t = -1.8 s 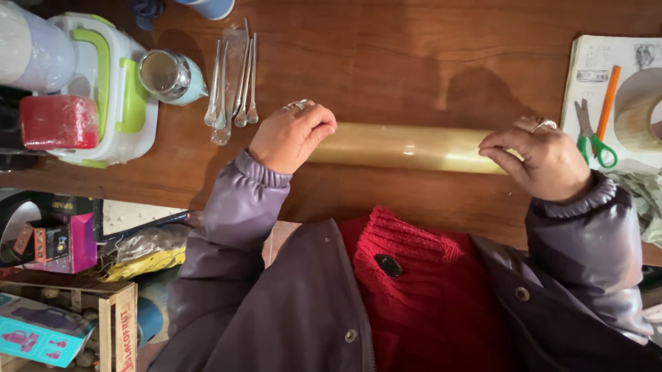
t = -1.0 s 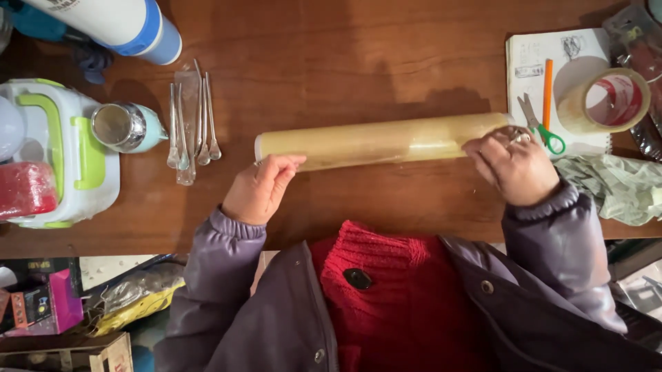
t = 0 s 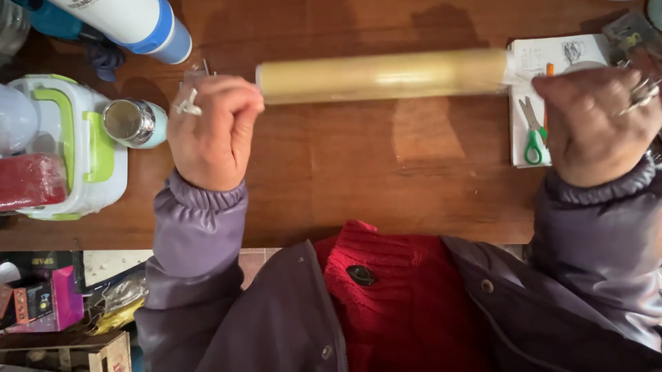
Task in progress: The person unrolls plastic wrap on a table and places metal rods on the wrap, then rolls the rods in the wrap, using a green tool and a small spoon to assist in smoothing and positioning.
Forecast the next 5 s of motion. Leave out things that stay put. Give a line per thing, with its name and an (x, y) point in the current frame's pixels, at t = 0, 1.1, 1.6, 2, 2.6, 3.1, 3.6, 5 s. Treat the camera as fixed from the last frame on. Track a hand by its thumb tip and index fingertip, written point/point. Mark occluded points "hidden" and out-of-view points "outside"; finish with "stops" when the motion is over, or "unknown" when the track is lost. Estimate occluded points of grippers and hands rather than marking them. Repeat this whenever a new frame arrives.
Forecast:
metal spoon-tipped straw: (223, 116) (223, 116) (223, 116) (223, 116) (223, 116) (223, 116) (223, 116) (248, 117)
metal spoon-tipped straw: (216, 119) (216, 119) (216, 119) (216, 119) (216, 119) (216, 119) (216, 119) (240, 111)
left hand: (264, 101)/(258, 103) (340, 176)/(344, 143) (353, 185)/(341, 122) (352, 187)/(344, 123) (349, 183)/(327, 110) (351, 169)/(320, 105) (328, 193)/(298, 139) (237, 137)/(236, 130)
right hand: (549, 78)/(537, 86) (430, 159)/(425, 137) (405, 169)/(408, 109) (405, 172)/(401, 116) (406, 173)/(400, 120) (408, 177)/(401, 123) (410, 178)/(404, 122) (413, 170)/(421, 112)

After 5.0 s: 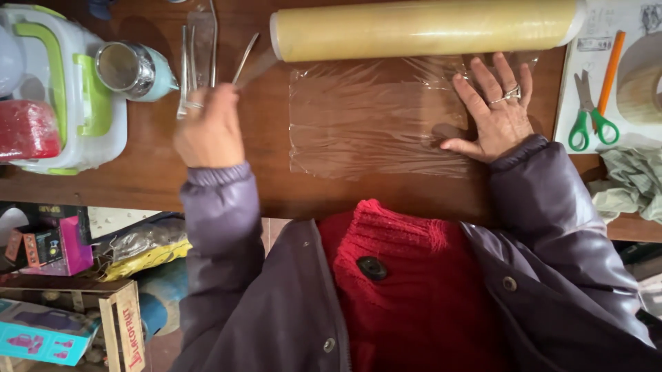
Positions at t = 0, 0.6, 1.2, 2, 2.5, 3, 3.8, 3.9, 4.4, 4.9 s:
green-handled scissors: (589, 113) (589, 113) (573, 103) (567, 138) (528, 127) (571, 119) (421, 106) (421, 106) (425, 107) (430, 107)
metal spoon-tipped straw: (248, 76) (398, 131) (396, 134) (398, 134) (394, 138) (396, 143) (408, 132) stops
left hand: (237, 100)/(235, 92) (369, 132)/(374, 132) (362, 139)/(368, 134) (354, 135)/(358, 119) (356, 141)/(362, 135) (358, 146)/(361, 137) (392, 134)/(387, 83) (392, 133)/(388, 79) (387, 129)/(385, 89) (387, 128)/(384, 88)
right hand: (437, 146)/(456, 76) (492, 134)/(490, 113) (588, 132)/(579, 110) (564, 116)/(575, 106) (546, 137)/(545, 124) (572, 128)/(582, 122) (435, 104)/(435, 100) (435, 105)/(434, 100) (438, 106)/(437, 99) (444, 106)/(445, 103)

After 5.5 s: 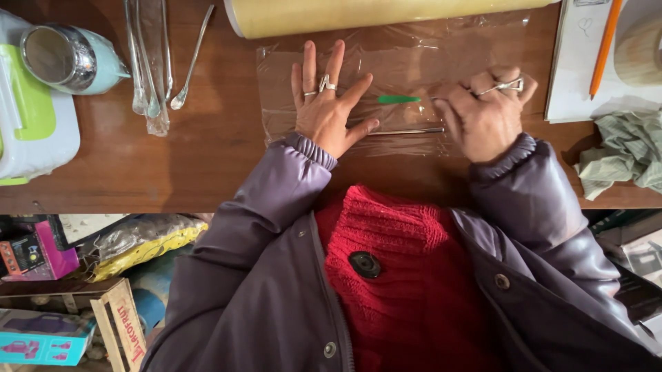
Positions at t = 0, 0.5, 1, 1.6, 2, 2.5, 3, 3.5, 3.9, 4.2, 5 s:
green-handled scissors: (426, 99) (445, 96) (457, 97) (465, 98) (495, 96) (536, 95) (543, 88) (405, 93) (343, 111) (347, 111) (406, 105)
left hand: (374, 124)/(370, 79) (374, 124)/(371, 79) (375, 125)/(371, 79) (375, 125)/(370, 79) (374, 125)/(370, 79) (375, 124)/(369, 78) (373, 131)/(368, 77) (318, 143)/(310, 94) (325, 145)/(319, 90) (325, 147)/(317, 88) (324, 144)/(319, 83)
right hand: (438, 96)/(445, 95) (456, 96)/(467, 97) (469, 97)/(478, 97) (477, 96)/(481, 95) (509, 101)/(516, 99) (555, 102)/(555, 98) (560, 96)/(567, 96) (430, 92)/(445, 93) (377, 115)/(354, 104) (374, 111)/(352, 101) (444, 109)/(419, 101)

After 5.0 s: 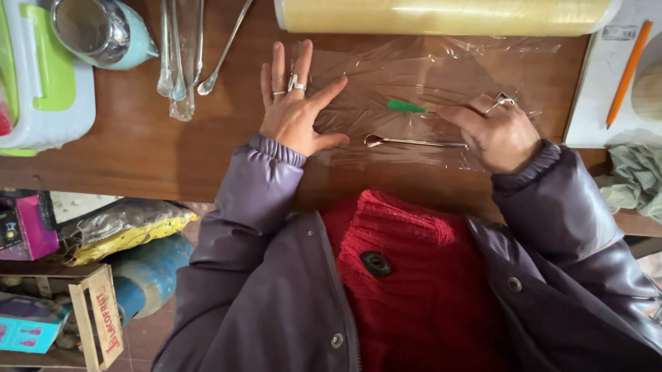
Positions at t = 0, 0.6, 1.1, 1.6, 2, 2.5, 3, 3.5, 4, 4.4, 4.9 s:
green-handled scissors: (430, 112) (458, 107) (350, 109) (342, 96) (342, 93) (348, 95) (358, 95) (361, 94) (370, 93) (378, 94) (390, 93)
left hand: (341, 143)/(345, 81) (332, 147)/(333, 85) (318, 147)/(322, 87) (330, 138)/(328, 62) (331, 138)/(326, 59) (336, 128)/(330, 66) (331, 133)/(329, 71) (330, 134)/(329, 69) (326, 133)/(327, 67) stops
right hand: (467, 119)/(444, 109) (491, 114)/(473, 100) (384, 109)/(359, 99) (370, 101)/(345, 86) (368, 101)/(343, 85) (375, 99)/(349, 83) (390, 94)/(364, 83) (396, 94)/(367, 81) (406, 93)/(379, 82) (417, 96)/(389, 84) (423, 92)/(398, 83)

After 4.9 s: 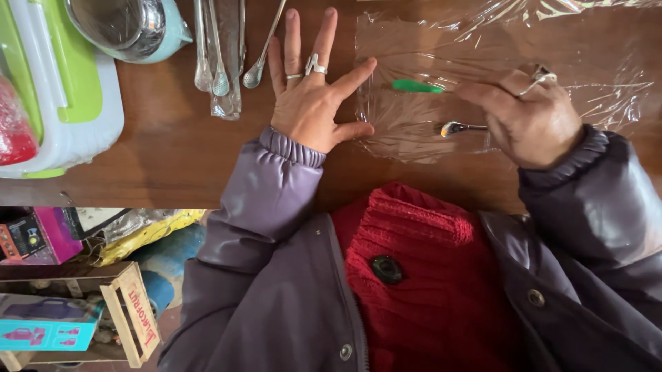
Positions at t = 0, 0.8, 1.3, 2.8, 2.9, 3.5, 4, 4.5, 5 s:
green-handled scissors: (448, 91) (462, 89) (494, 88) (607, 91) (607, 91) (607, 91) (607, 91) (607, 91) (598, 85)
left hand: (364, 136)/(374, 63) (362, 137)/(371, 64) (362, 135)/(369, 63) (507, 126)/(562, 51) (504, 128)/(557, 51) (503, 132)/(560, 51) (501, 134)/(562, 49) (501, 135)/(561, 49) (507, 117)/(551, 33)
right hand: (493, 92)/(466, 83) (509, 90)/(484, 82) (542, 103)/(531, 97) (511, 166)/(536, 102) (507, 169)/(528, 103) (507, 166)/(530, 98) (505, 166)/(528, 100) (500, 169)/(522, 102) (584, 99)/(617, 93)

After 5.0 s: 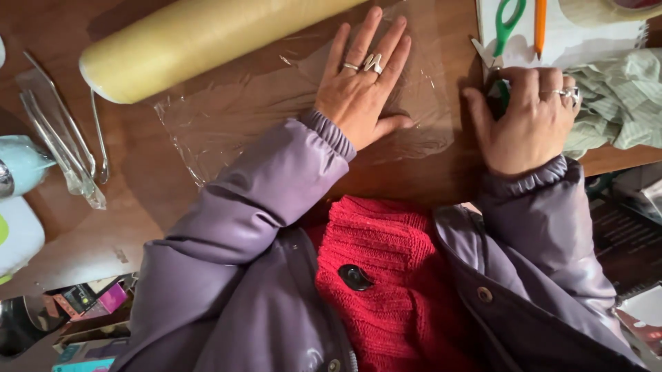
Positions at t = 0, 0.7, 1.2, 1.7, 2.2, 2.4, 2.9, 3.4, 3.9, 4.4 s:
green-handled scissors: (495, 62) (468, 82) (443, 87) (455, 78) (464, 75) (462, 76) (458, 77) (481, 67) (477, 70) (498, 62)
right hand: (475, 89)/(505, 75) (471, 80)/(465, 76) (441, 82)/(438, 76) (451, 75)/(448, 66) (465, 70)/(461, 65) (461, 70)/(456, 66) (462, 78)/(456, 65) (482, 70)/(478, 61) (481, 73)/(478, 61) (510, 65)/(501, 55)

